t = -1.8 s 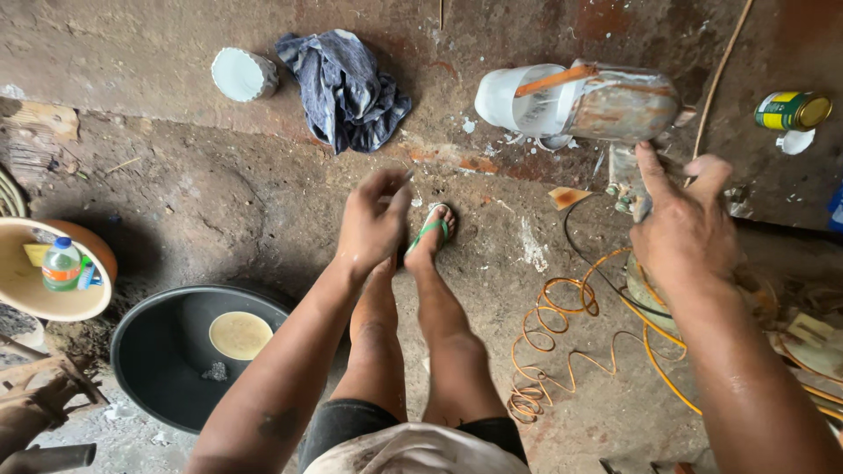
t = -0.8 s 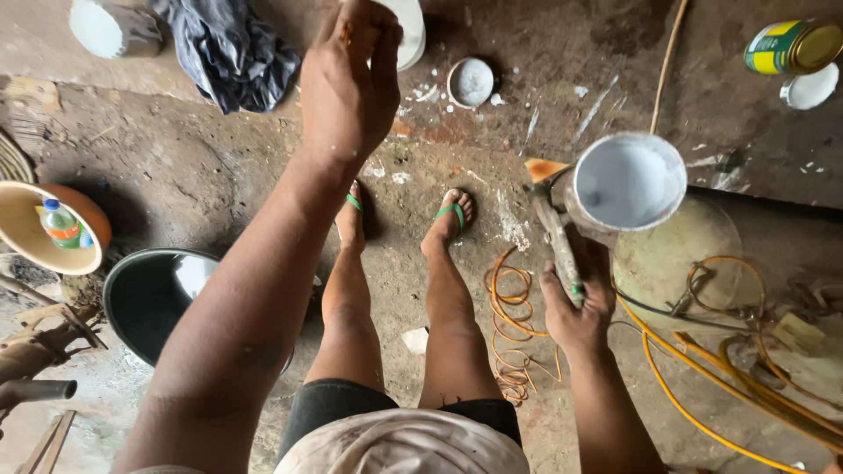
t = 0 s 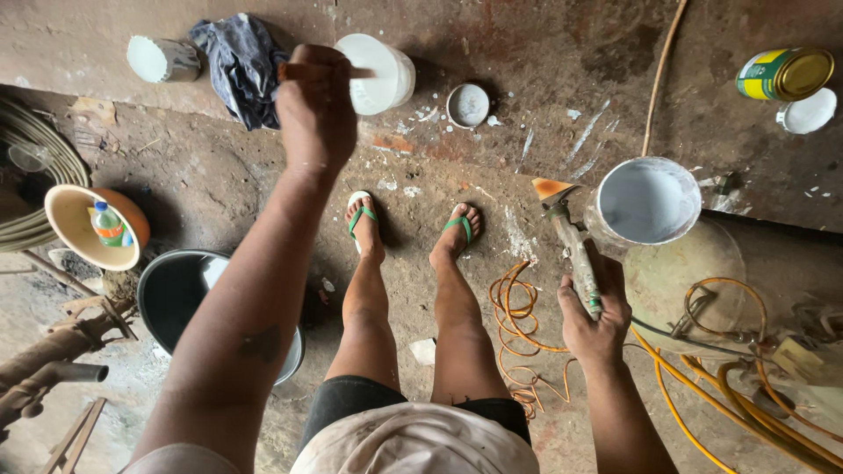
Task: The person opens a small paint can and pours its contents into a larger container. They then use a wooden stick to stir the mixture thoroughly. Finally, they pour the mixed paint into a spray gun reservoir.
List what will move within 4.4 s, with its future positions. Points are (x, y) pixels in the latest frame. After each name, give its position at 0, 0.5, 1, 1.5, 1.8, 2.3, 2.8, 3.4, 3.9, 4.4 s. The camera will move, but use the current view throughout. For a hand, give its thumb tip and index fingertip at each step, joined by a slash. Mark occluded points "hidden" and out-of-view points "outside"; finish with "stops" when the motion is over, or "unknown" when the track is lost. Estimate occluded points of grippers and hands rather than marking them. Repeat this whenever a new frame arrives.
spray gun with metal cup: (619, 224) (611, 229) (617, 238) (616, 232) (612, 225) (558, 259) (494, 206) (393, 143) (370, 107) (364, 101)
wooden stirring stick: (323, 71) (336, 94) (330, 86) (314, 77) (310, 83) (298, 90) (300, 122) (170, 200) (5, 219) outside
white plastic mixing container: (375, 74) (375, 74) (375, 74) (375, 74) (375, 74) (375, 74) (356, 51) outside hidden hidden
left hand: (342, 62)/(346, 64) (348, 82)/(355, 88) (352, 74)/(351, 77) (330, 64)/(335, 72) (321, 68)/(324, 73) (345, 88)/(335, 77) (331, 74)/(298, 26) unknown
right hand: (566, 284)/(586, 246) (557, 288)/(575, 252) (557, 291)/(578, 257) (556, 288)/(577, 257) (554, 280)/(574, 246) (529, 289)/(542, 273) (479, 265)/(483, 230) (390, 251)/(382, 200) (376, 281)/(348, 197) (381, 275)/(352, 185)

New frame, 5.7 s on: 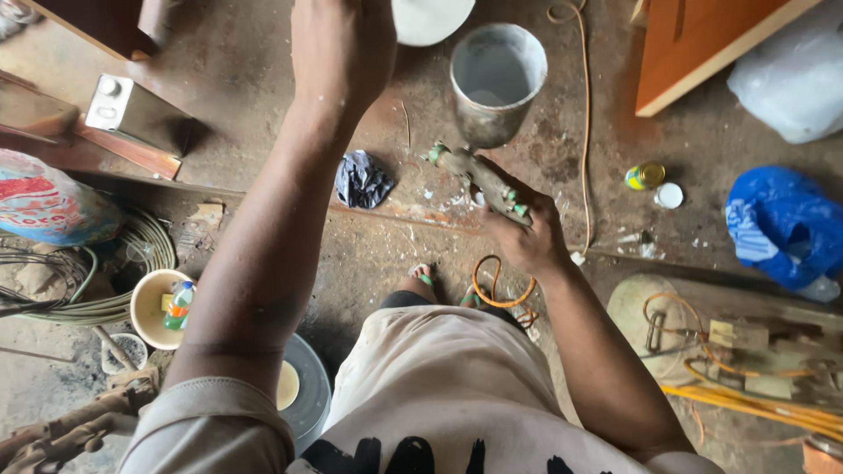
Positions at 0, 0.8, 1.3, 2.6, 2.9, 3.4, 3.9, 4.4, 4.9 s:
spray gun with metal cup: (490, 129) (593, 218) (578, 212) (466, 221) (455, 195) (466, 193) (478, 212) (515, 231) (577, 265)
wooden stirring stick: hidden (389, 170) (397, 174) (395, 196) (399, 190) (424, 203) (411, 194) (411, 173) (416, 179)
white plastic mixing container: hidden (434, 199) (436, 197) (434, 114) (441, 91) (459, 102) (465, 124) (444, 170) (442, 178)
right hand: (491, 213)/(482, 172) (567, 280)/(565, 274) (558, 275)/(558, 263) (464, 263)/(464, 238) (457, 241)/(454, 213) (471, 246)/(467, 214) (486, 265)/(479, 236) (496, 267)/(495, 253) (531, 291)/(537, 278)

